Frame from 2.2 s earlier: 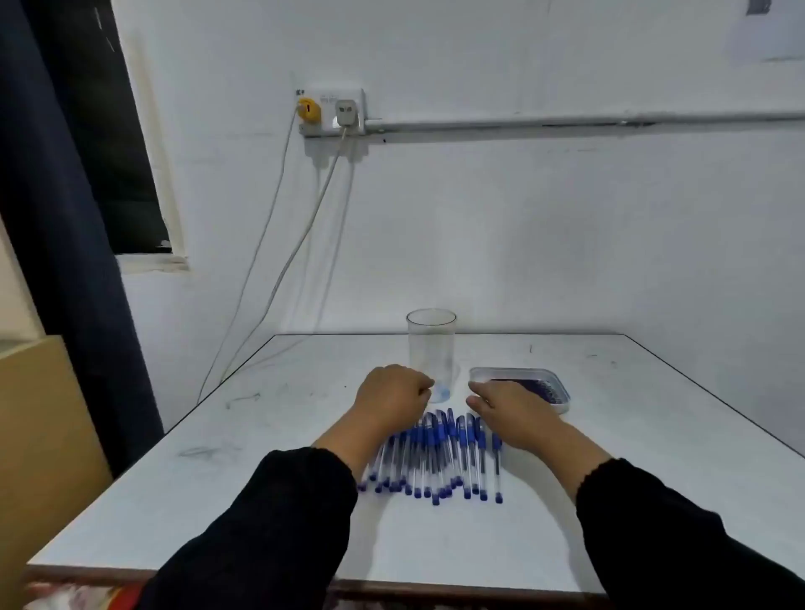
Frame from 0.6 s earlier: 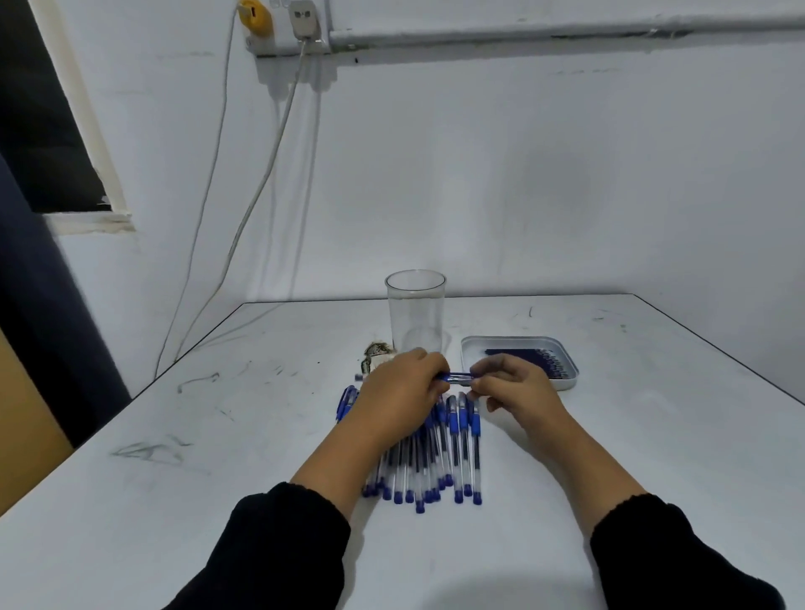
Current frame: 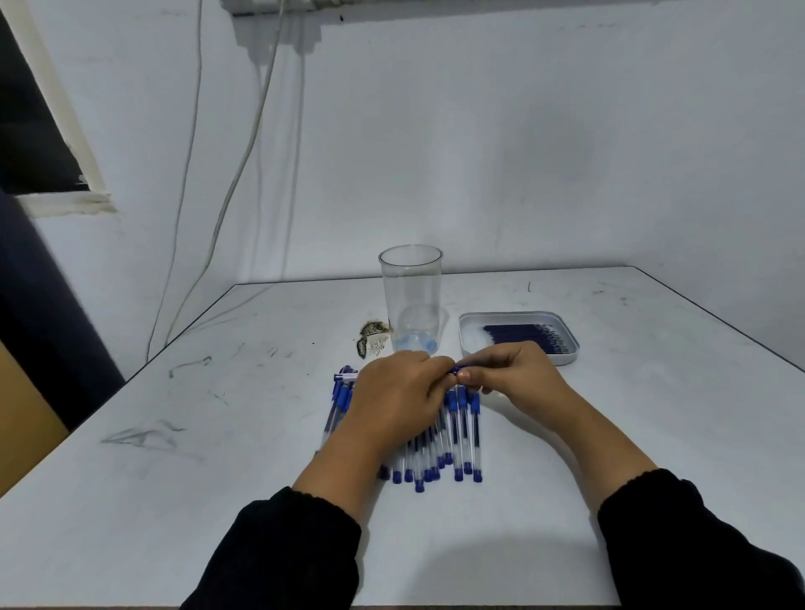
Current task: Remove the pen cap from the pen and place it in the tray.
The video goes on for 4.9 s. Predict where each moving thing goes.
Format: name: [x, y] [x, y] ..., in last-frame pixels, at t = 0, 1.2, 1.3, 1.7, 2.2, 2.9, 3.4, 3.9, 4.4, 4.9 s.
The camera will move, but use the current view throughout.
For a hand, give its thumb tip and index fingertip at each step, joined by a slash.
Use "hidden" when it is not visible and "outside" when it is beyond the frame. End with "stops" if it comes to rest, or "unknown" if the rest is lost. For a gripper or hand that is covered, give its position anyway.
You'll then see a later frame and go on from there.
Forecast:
blue gel pen: [405, 375] [395, 364] [398, 364] [402, 364] [407, 364] [404, 364] [404, 364] [403, 364] [394, 360] [394, 362]
blue pen cap: [468, 370] [496, 381] [492, 381] hidden hidden hidden hidden hidden [488, 382] [488, 382]
metal pen tip cone: hidden [445, 354] [452, 360] [459, 364] [458, 364] [457, 364] [457, 364] [458, 364] [494, 357] [489, 381]
left hand: [457, 370]/[450, 373] [413, 363]/[430, 344] [414, 371]/[434, 353] [419, 371]/[439, 355] [433, 367]/[437, 359] [430, 367]/[435, 359] [430, 367]/[434, 359] [428, 367]/[434, 358] [418, 361]/[425, 351] [419, 363]/[425, 351]
right hand: [457, 377]/[452, 368] [499, 361]/[496, 362] [486, 365]/[490, 381] [468, 360]/[466, 377] [452, 367]/[451, 355] [456, 369]/[452, 360] [458, 371]/[453, 360] [462, 363]/[455, 360] [500, 358]/[490, 351] [493, 386]/[482, 384]

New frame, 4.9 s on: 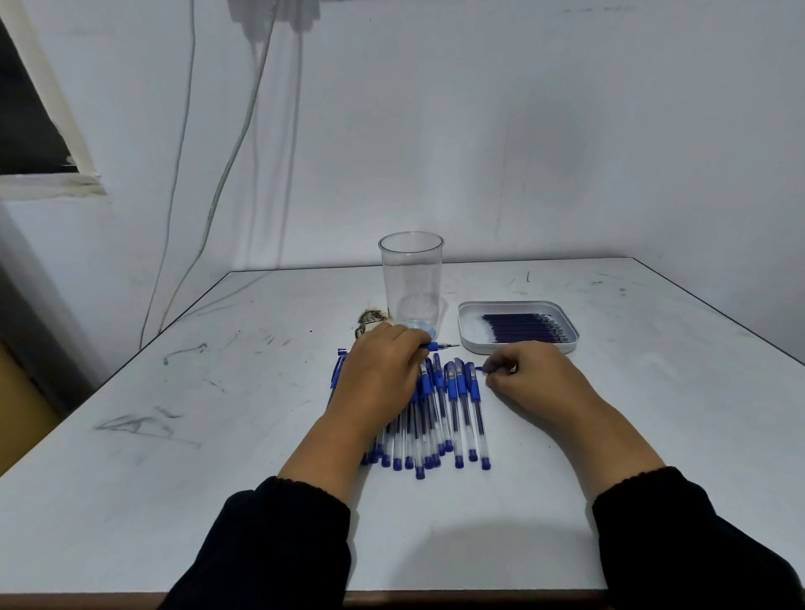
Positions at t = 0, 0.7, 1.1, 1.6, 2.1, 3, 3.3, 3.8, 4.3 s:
blue gel pen: [395, 348] [396, 350] [392, 346] [336, 328] [337, 327] [344, 328] [351, 330] [354, 332] [364, 335]
thin blue ink refill: [449, 346] [450, 348] [453, 348] [465, 331] [406, 345] [415, 350] stops
left hand: [419, 350]/[426, 339] [419, 352]/[428, 342] [415, 351]/[426, 341] [359, 334]/[368, 321] [358, 337]/[369, 322] [365, 338]/[376, 325] [371, 341]/[382, 329] [377, 341]/[385, 330] [392, 340]/[397, 328]
right hand: [493, 375]/[482, 372] [476, 344]/[471, 337] [470, 347]/[464, 343] [506, 329]/[498, 328] [441, 337]/[441, 333] [481, 314]/[480, 313] [520, 327]/[510, 324] [518, 318]/[506, 322] [464, 321]/[456, 321]

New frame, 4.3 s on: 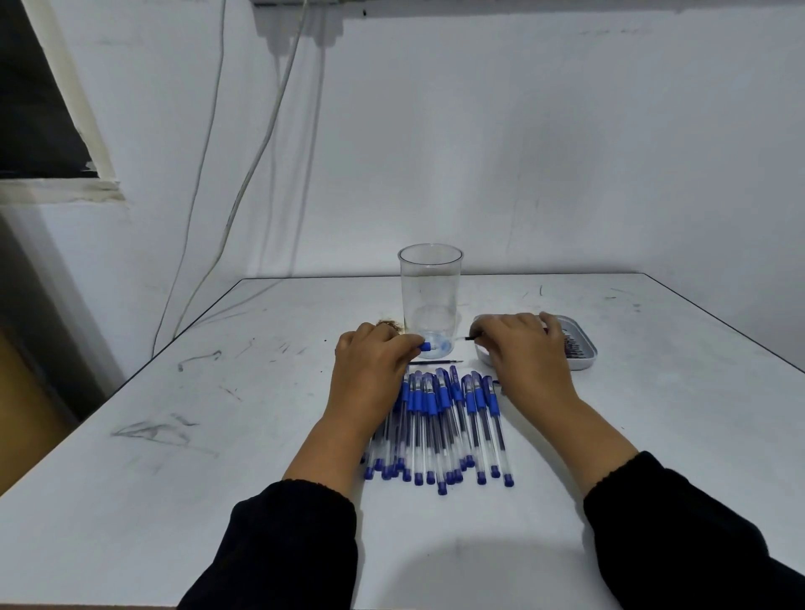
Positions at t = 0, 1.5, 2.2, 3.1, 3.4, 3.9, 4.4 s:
blue gel pen: [384, 346] [386, 349] [396, 353] stops
metal pen tip cone: [503, 388] [503, 388] [503, 388] [500, 383] [483, 355] [470, 351] [468, 352]
thin blue ink refill: [493, 336] [471, 345] [461, 352] stops
left hand: [411, 352]/[416, 340] [414, 352]/[419, 339] [425, 355]/[430, 343] [430, 358]/[433, 347] [429, 358]/[432, 346] stops
right hand: [484, 335]/[475, 334] [477, 351]/[471, 313] [477, 341]/[475, 366] [500, 390]/[500, 390] [485, 355]/[484, 347] [473, 350]/[474, 344] [474, 350]/[471, 345]

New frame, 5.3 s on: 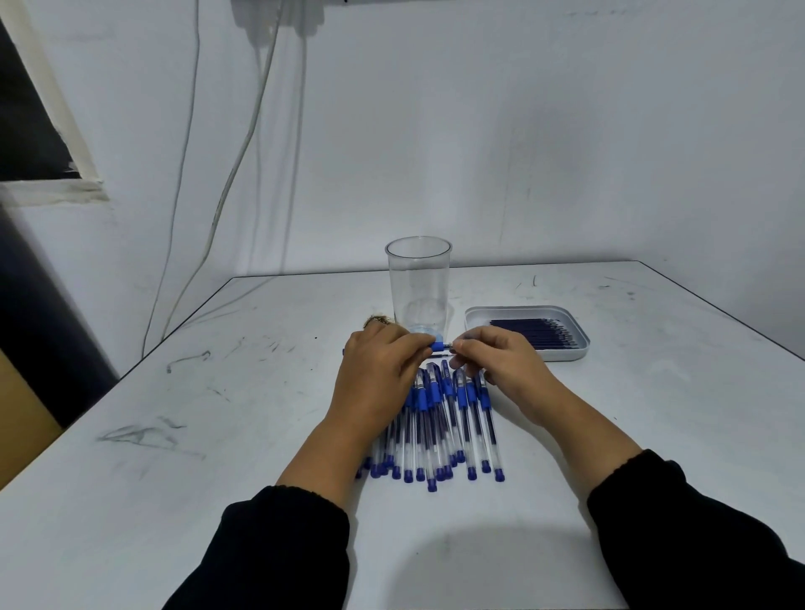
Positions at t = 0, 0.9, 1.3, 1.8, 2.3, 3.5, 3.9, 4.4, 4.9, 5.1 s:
blue gel pen: [398, 348] [402, 350] [402, 349] [399, 346] [399, 349] [409, 351] [414, 352] [453, 289] [431, 252] [429, 292]
blue pen cap: hidden hidden hidden [503, 375] [481, 351] [462, 347] [461, 350] [500, 284] [454, 226] [435, 257]
left hand: [425, 350]/[429, 337] [433, 348]/[433, 337] [433, 350]/[434, 338] [425, 346]/[424, 334] [424, 349]/[425, 338] [429, 348]/[425, 347] [429, 343]/[427, 349] [404, 316]/[380, 279] [421, 284]/[387, 254] [419, 283]/[389, 255]
right hand: [456, 342]/[450, 350] [461, 329]/[455, 368] [461, 339]/[454, 358] [506, 377]/[508, 371] [478, 366]/[478, 354] [460, 357]/[459, 347] [459, 363]/[458, 350] [501, 296]/[506, 275] [459, 226]/[448, 213] [441, 237]/[426, 241]

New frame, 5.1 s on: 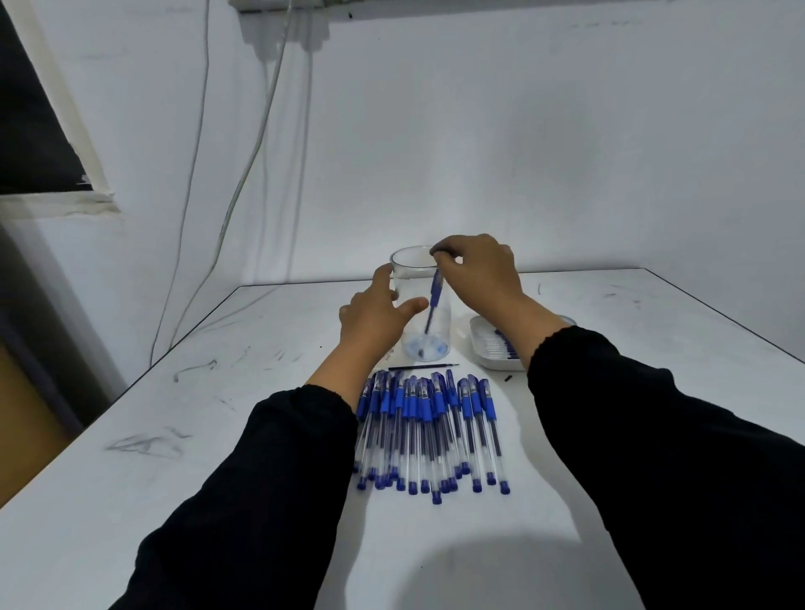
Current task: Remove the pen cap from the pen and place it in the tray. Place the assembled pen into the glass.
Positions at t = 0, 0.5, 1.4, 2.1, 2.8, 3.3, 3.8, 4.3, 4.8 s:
blue gel pen: [494, 435] [494, 435] [503, 441] [507, 408] [419, 377] [408, 381] [404, 386] [380, 383] [391, 376]
blue pen cap: [484, 389] [484, 389] [488, 393] [505, 363] [461, 363] [463, 370] [468, 375] [496, 362] [498, 380]
left hand: [423, 293]/[393, 265] [412, 314]/[381, 280] [420, 369]/[426, 355] [424, 366]/[429, 357] [445, 370]/[441, 350] [444, 373]/[450, 367] [458, 373]/[455, 368] [434, 364]/[432, 352] [420, 368]/[427, 357]
right hand: [445, 247]/[430, 251] [468, 270]/[457, 271] [478, 385]/[489, 385] [503, 359]/[498, 357] [462, 364]/[462, 354] [457, 377]/[450, 366] [462, 381]/[455, 371] [504, 359]/[502, 359] [504, 367]/[508, 372]

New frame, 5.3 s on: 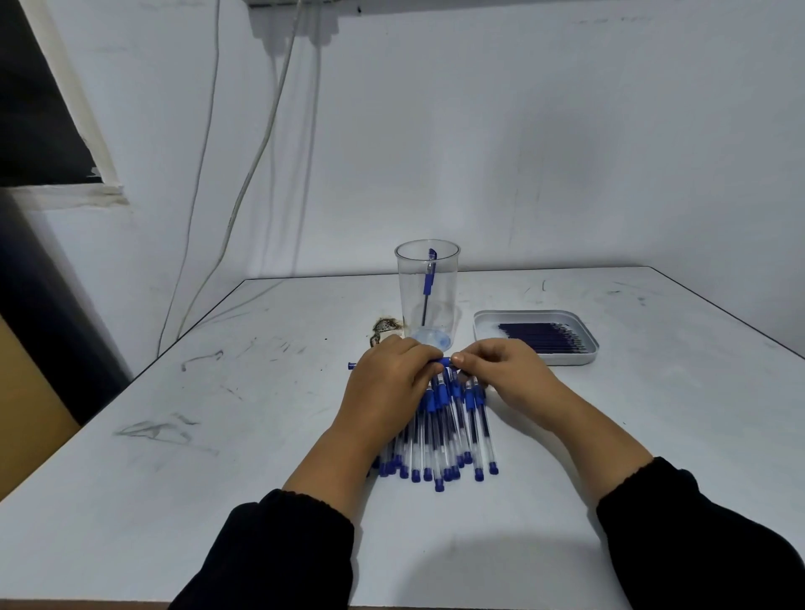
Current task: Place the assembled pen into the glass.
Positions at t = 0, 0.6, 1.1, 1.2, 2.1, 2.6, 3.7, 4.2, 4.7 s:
blue gel pen: [404, 363] [404, 362] [404, 363] [404, 363] [401, 364] [401, 364] [364, 346] [351, 343] [354, 343]
metal pen tip cone: [455, 361] [458, 360] [457, 360] [458, 360] [498, 371] [496, 376] [499, 381] hidden hidden
thin blue ink refill: hidden hidden hidden hidden [455, 360] [455, 360] [476, 339] [427, 352] [426, 356]
left hand: [437, 365]/[439, 354] [434, 363]/[436, 352] [435, 363]/[437, 352] [434, 363]/[436, 352] [433, 363]/[433, 356] [432, 363]/[434, 356] [390, 351]/[401, 341] [377, 343]/[387, 333] [380, 344]/[390, 332]
right hand: [454, 359]/[452, 368] [450, 366]/[448, 352] [456, 352]/[451, 355] [459, 352]/[451, 359] [502, 376]/[491, 380] [494, 382]/[491, 376] [514, 334]/[508, 335] [458, 338]/[456, 339] [456, 349]/[455, 345]

